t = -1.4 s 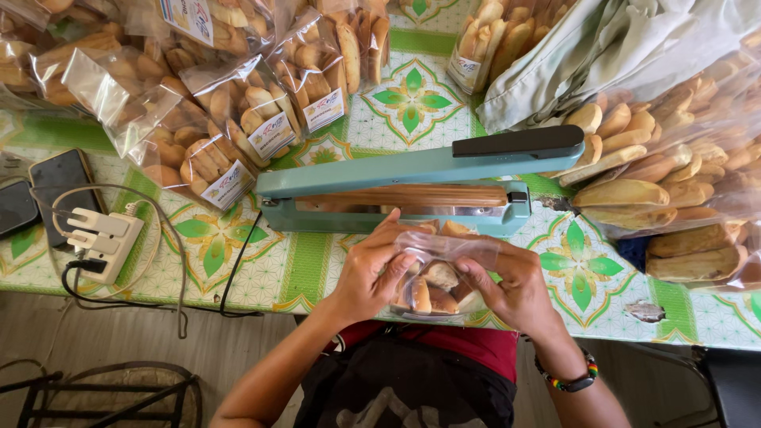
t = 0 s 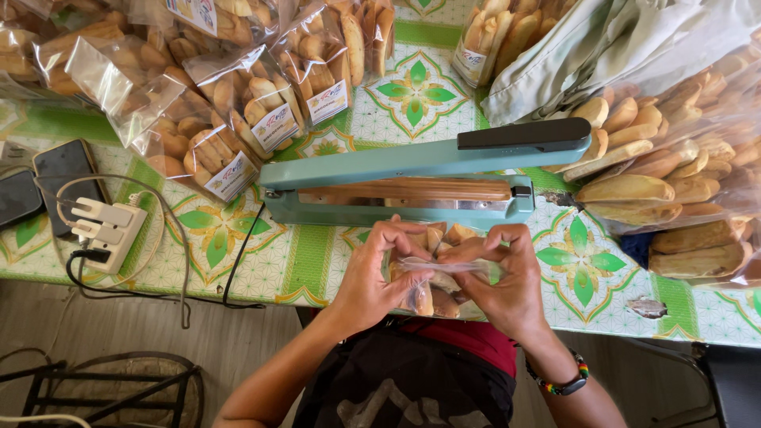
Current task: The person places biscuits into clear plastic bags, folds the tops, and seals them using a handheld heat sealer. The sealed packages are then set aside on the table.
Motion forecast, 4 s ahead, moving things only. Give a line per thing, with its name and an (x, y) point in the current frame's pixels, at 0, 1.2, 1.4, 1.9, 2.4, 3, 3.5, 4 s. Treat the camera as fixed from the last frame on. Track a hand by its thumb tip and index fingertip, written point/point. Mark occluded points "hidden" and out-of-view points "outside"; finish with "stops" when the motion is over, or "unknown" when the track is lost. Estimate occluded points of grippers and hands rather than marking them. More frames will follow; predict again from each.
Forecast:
clear labeled bag of biscuits: (438, 276) (425, 269) (426, 254) stops
left hand: (428, 270)/(401, 251) (373, 245)/(426, 241) (375, 234)/(425, 226) stops
right hand: (453, 264)/(485, 246) (432, 203)/(431, 194) (434, 194)/(425, 180) (435, 184)/(428, 176) (514, 111)/(505, 114) (413, 165)/(415, 170) stops

